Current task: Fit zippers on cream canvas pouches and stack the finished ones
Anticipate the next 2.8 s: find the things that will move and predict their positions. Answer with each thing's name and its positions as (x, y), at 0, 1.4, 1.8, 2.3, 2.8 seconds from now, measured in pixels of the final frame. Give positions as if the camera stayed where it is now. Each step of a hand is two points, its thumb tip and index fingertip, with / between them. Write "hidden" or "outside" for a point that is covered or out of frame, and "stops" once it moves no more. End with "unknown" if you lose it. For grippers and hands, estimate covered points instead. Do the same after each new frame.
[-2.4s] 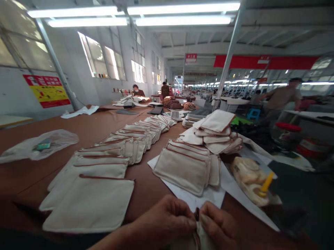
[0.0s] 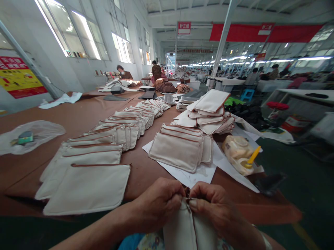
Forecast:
cream canvas pouch with brown zipper: (189, 228) (190, 238) (191, 236) (194, 231) (195, 228)
left hand: (180, 199)/(181, 210) (196, 215)/(186, 218) (193, 210)/(187, 214) (187, 207)/(189, 206) (189, 204)/(187, 203)
right hand: (190, 204)/(192, 208) (200, 204)/(201, 218) (195, 204)/(195, 213) (198, 203)/(198, 210) (199, 202)/(202, 207)

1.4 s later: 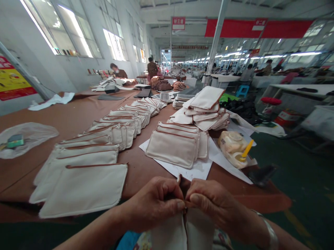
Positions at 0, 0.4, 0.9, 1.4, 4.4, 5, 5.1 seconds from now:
cream canvas pouch with brown zipper: (184, 229) (184, 227) (188, 222) (188, 220) hidden (174, 213) (176, 212)
left hand: (189, 207)/(180, 211) (187, 203)/(181, 207) (181, 200)/(183, 199) (183, 197)/(181, 197) unknown
right hand: (193, 196)/(194, 210) (189, 197)/(189, 205) (191, 196)/(192, 202) (192, 195)/(196, 200) unknown

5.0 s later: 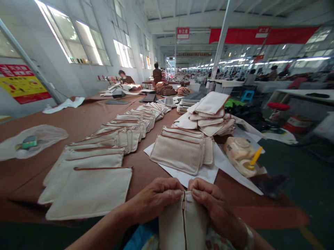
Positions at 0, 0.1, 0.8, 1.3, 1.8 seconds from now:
cream canvas pouch with brown zipper: (183, 222) (184, 221) (188, 223) (190, 232) (190, 236)
left hand: (183, 196)/(179, 206) (186, 195)/(182, 204) (184, 196)/(183, 204) (188, 207)/(188, 213) (193, 207)/(185, 218)
right hand: (192, 192)/(193, 202) (193, 191)/(194, 200) (188, 197)/(191, 199) (194, 205)/(192, 206) (204, 206)/(204, 215)

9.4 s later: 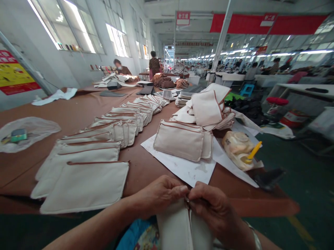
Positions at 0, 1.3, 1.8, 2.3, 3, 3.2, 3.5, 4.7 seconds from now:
cream canvas pouch with brown zipper: (183, 226) (185, 228) (173, 216) (162, 205) (175, 223) (177, 226) (179, 226) (191, 232)
left hand: (190, 187)/(187, 209) (193, 206)/(183, 216) unknown
right hand: (193, 203)/(193, 208) (196, 209)/(199, 221) unknown

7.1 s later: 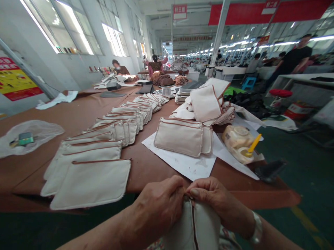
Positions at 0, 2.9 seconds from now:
cream canvas pouch with brown zipper: (194, 226) (198, 90)
cream canvas pouch with brown zipper: (178, 138) (173, 144)
right hand: (191, 193)/(190, 201) (191, 148)/(192, 147)

